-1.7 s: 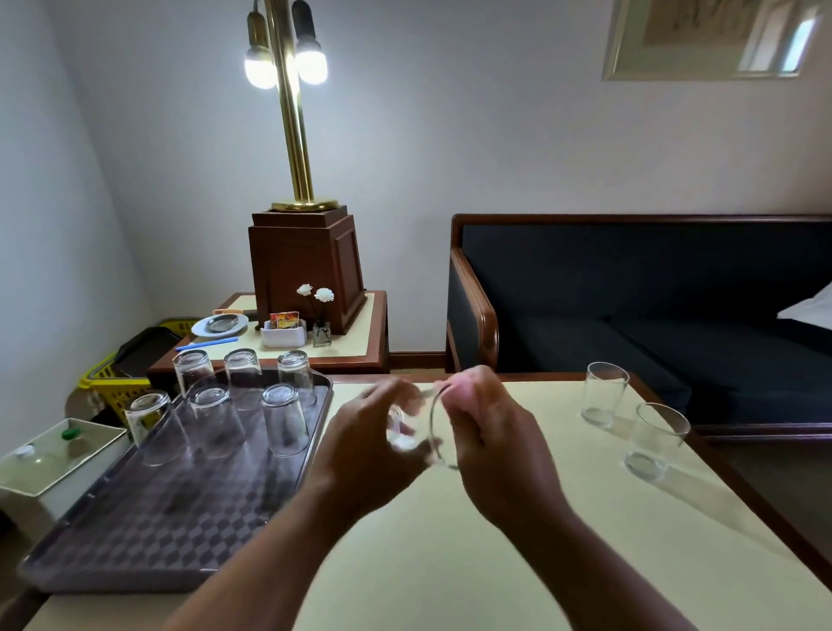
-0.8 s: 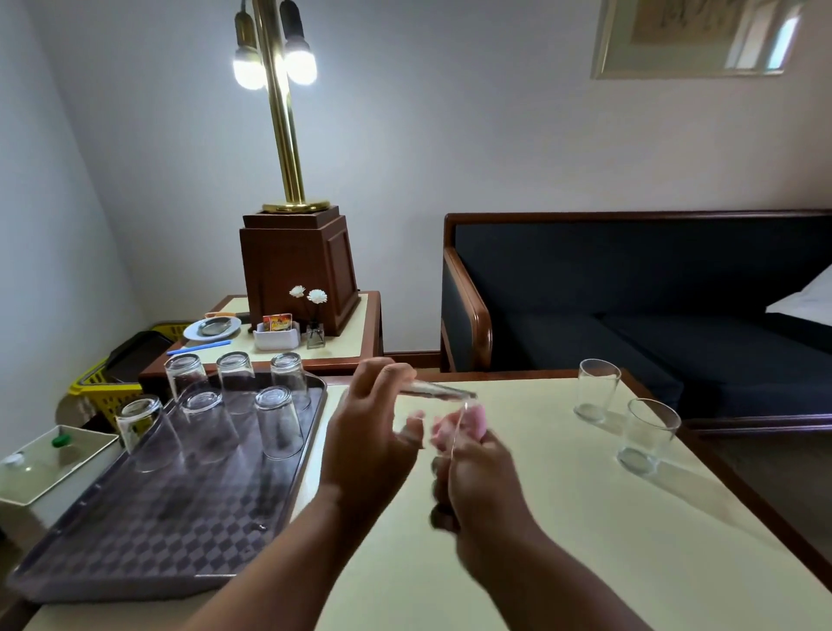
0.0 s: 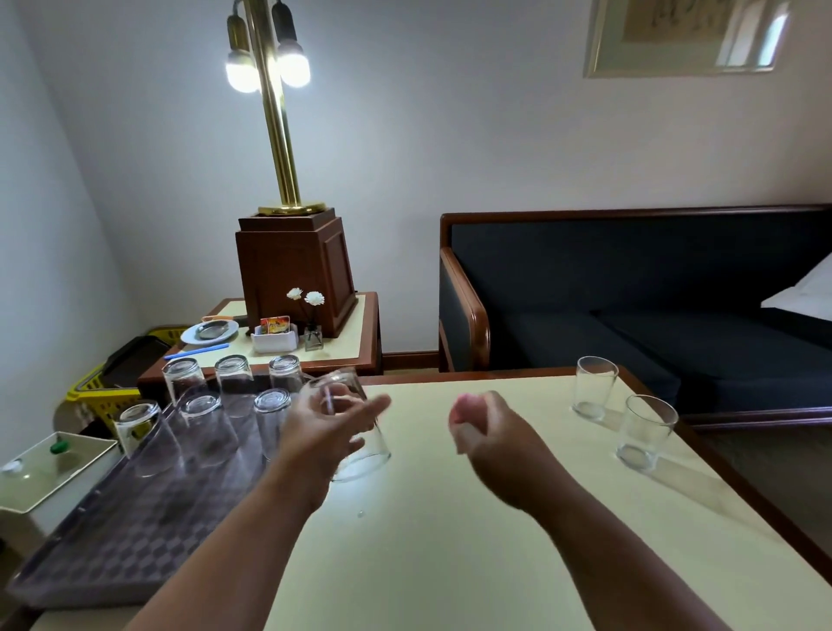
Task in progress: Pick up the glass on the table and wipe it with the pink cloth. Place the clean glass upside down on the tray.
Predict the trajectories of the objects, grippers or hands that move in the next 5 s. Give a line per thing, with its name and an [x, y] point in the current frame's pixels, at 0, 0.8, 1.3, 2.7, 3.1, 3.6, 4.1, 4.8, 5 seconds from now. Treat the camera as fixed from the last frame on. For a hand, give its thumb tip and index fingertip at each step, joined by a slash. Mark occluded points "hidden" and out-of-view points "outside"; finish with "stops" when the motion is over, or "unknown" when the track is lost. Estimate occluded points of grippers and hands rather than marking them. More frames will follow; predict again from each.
clear drinking glass: [348, 424] [407, 419] [415, 422] [259, 453] [248, 492] stops
pink cloth: [464, 411] [435, 415] [431, 389] [368, 501] [328, 511] [305, 492] [436, 507] [726, 503] [711, 487]
left hand: [390, 400]/[356, 384] [433, 438]/[400, 381] [449, 445]/[409, 383] [264, 423]/[250, 429] [263, 491]/[239, 459] [263, 473]/[210, 418] [367, 447]/[355, 408] [602, 466]/[584, 433] [658, 444]/[606, 393]
right hand: [452, 418]/[449, 411] [422, 406]/[423, 406] [432, 392]/[430, 385] [378, 510]/[359, 503] [318, 519]/[327, 472] [299, 490]/[308, 459] [436, 514]/[436, 477] [722, 511]/[736, 484] [708, 495]/[720, 466]

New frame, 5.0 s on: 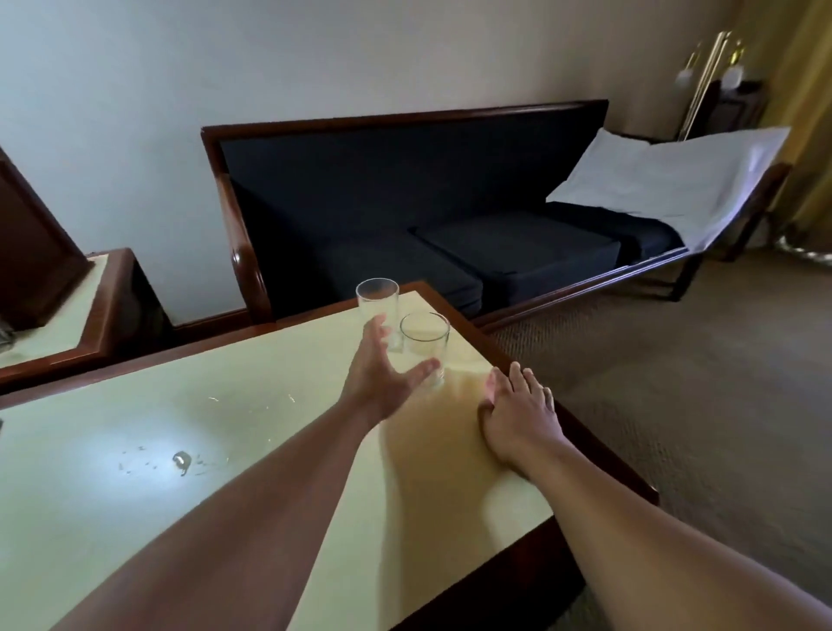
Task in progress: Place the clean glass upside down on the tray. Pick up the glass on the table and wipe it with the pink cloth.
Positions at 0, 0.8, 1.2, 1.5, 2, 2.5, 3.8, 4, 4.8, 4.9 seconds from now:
clear drinking glass: [424, 347] outside outside outside outside outside outside outside outside outside
pink cloth: [491, 386] [178, 500] [45, 506] outside outside outside outside outside outside outside
left hand: [435, 362]/[384, 318] outside outside outside outside outside outside outside outside outside
right hand: [489, 396]/[499, 362] [170, 521]/[181, 477] [21, 525]/[37, 489] outside outside outside outside outside outside outside

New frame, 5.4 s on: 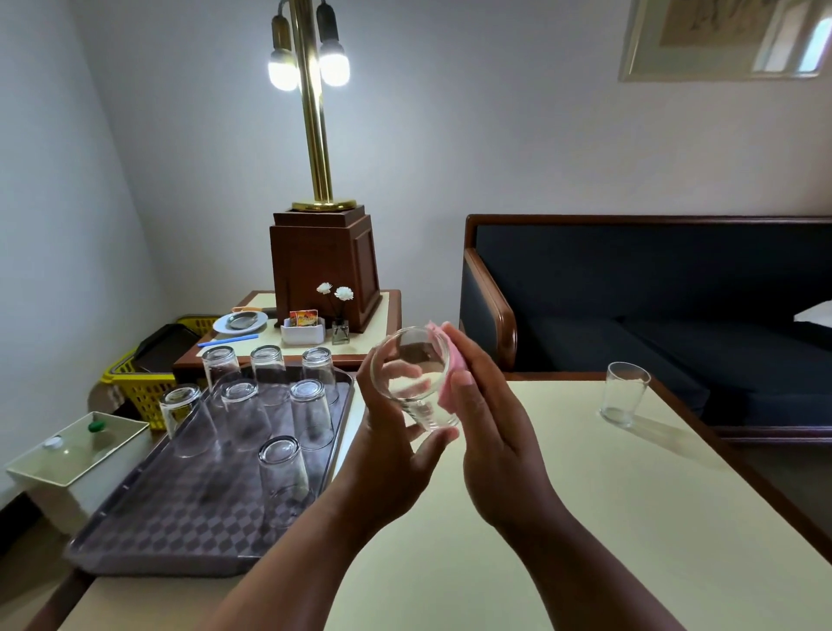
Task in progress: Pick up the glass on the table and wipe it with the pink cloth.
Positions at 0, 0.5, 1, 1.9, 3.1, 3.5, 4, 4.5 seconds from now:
clear drinking glass: [417, 376] [435, 382] [424, 382] [432, 388] [431, 375] [425, 378] [427, 387] [417, 377]
left hand: [450, 425]/[398, 337] [450, 435]/[402, 342] [449, 429]/[402, 344] [454, 436]/[405, 349] [461, 422]/[398, 346] [473, 418]/[401, 345] [459, 435]/[410, 357] [453, 426]/[398, 351]

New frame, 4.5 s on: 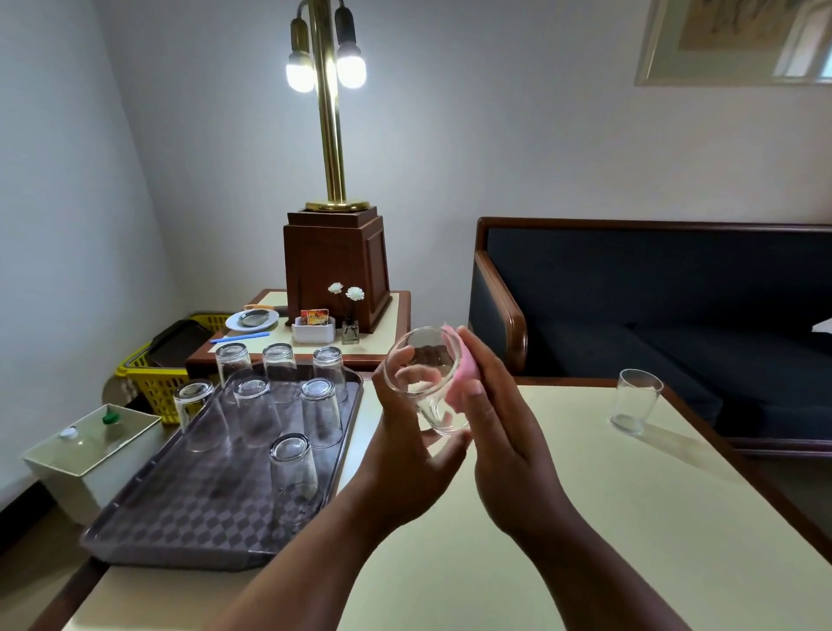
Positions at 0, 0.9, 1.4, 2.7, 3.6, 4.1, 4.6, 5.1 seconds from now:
clear drinking glass: [429, 379] [429, 375] [429, 377] [436, 378] [433, 416] [442, 438] [446, 425] [440, 412]
pink cloth: [460, 368] [470, 361] [461, 370] [471, 356] [446, 385] [456, 404] [459, 427] [459, 409]
left hand: [464, 429]/[411, 353] [473, 426]/[423, 352] [475, 423]/[416, 355] [473, 430]/[417, 342] [438, 445]/[441, 377] [440, 463]/[448, 403] [431, 429]/[425, 389] [438, 410]/[418, 371]
right hand: [465, 380]/[456, 334] [481, 374]/[465, 333] [478, 376]/[456, 339] [479, 374]/[462, 330] [450, 386]/[454, 332] [454, 413]/[455, 393] [465, 412]/[449, 412] [461, 395]/[449, 387]

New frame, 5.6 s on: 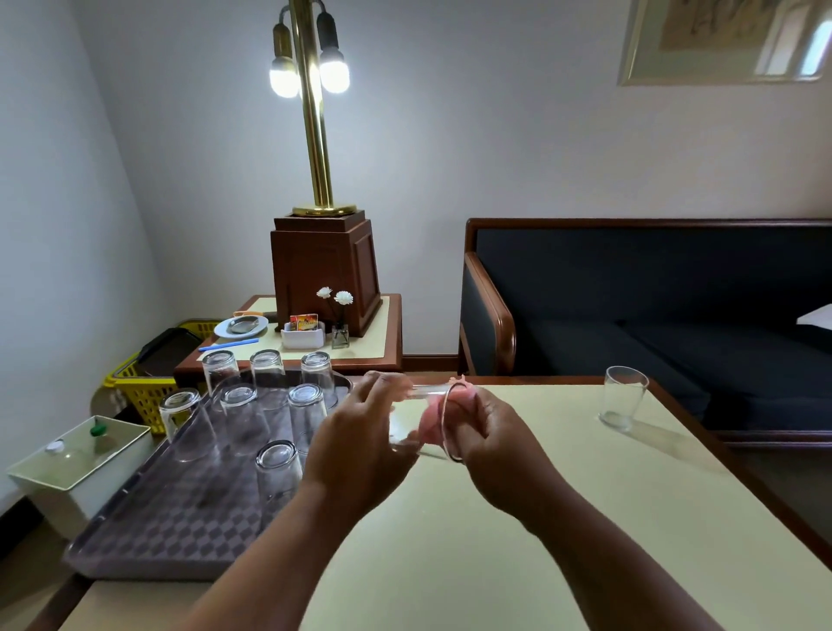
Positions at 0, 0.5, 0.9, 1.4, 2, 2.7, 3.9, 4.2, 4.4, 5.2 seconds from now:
clear drinking glass: [424, 419] [431, 442] [429, 422] [430, 446] [447, 417] [436, 443] [410, 395] [406, 408] [440, 432] [445, 430]
pink cloth: [445, 412] [449, 406] [450, 408] [440, 411] [460, 419] [453, 402] [427, 435] [496, 395] [460, 392] [457, 393]
left hand: [427, 428]/[411, 378] [436, 458]/[435, 387] [442, 431]/[424, 376] [441, 473]/[437, 390] [442, 414]/[421, 379] [446, 457]/[438, 395] [386, 355]/[440, 389] [441, 442]/[411, 397] [469, 462]/[447, 411] [481, 453]/[454, 410]
right hand: [443, 399]/[435, 399] [442, 413]/[435, 403] [444, 398]/[437, 382] [438, 415]/[435, 409] [470, 401]/[448, 410] [452, 413]/[447, 398] [434, 440]/[421, 396] [498, 384]/[492, 367] [455, 401]/[453, 362] [458, 406]/[452, 374]

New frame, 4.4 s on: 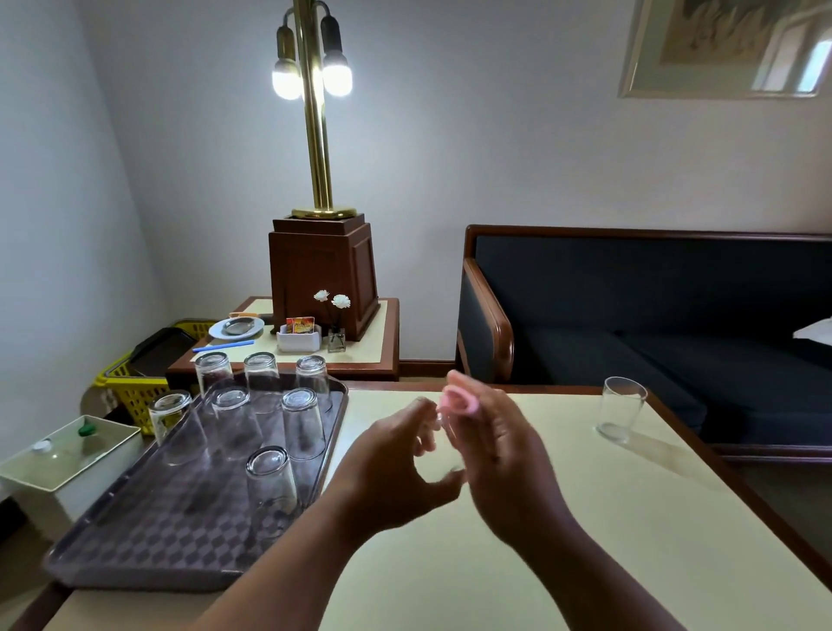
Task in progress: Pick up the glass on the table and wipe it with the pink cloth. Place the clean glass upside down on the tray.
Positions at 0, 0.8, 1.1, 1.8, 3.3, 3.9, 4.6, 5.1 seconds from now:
clear drinking glass: [435, 442] [441, 441] [450, 446] [446, 442] [456, 446] [436, 438] [445, 453] [323, 442]
pink cloth: [458, 402] [454, 403] [463, 406] [459, 418] [467, 422] [449, 414] [457, 430] [389, 525]
left hand: [465, 474]/[443, 421] [477, 465]/[450, 419] [482, 473]/[453, 430] [478, 468]/[450, 426] [480, 475]/[452, 429] [464, 461]/[434, 425] [471, 486]/[437, 449] [326, 424]/[335, 428]
right hand: [452, 411]/[450, 371] [455, 416]/[450, 383] [464, 417]/[459, 386] [462, 422]/[459, 391] [470, 409]/[466, 388] [448, 424]/[446, 393] [458, 420]/[450, 399] [381, 526]/[376, 509]

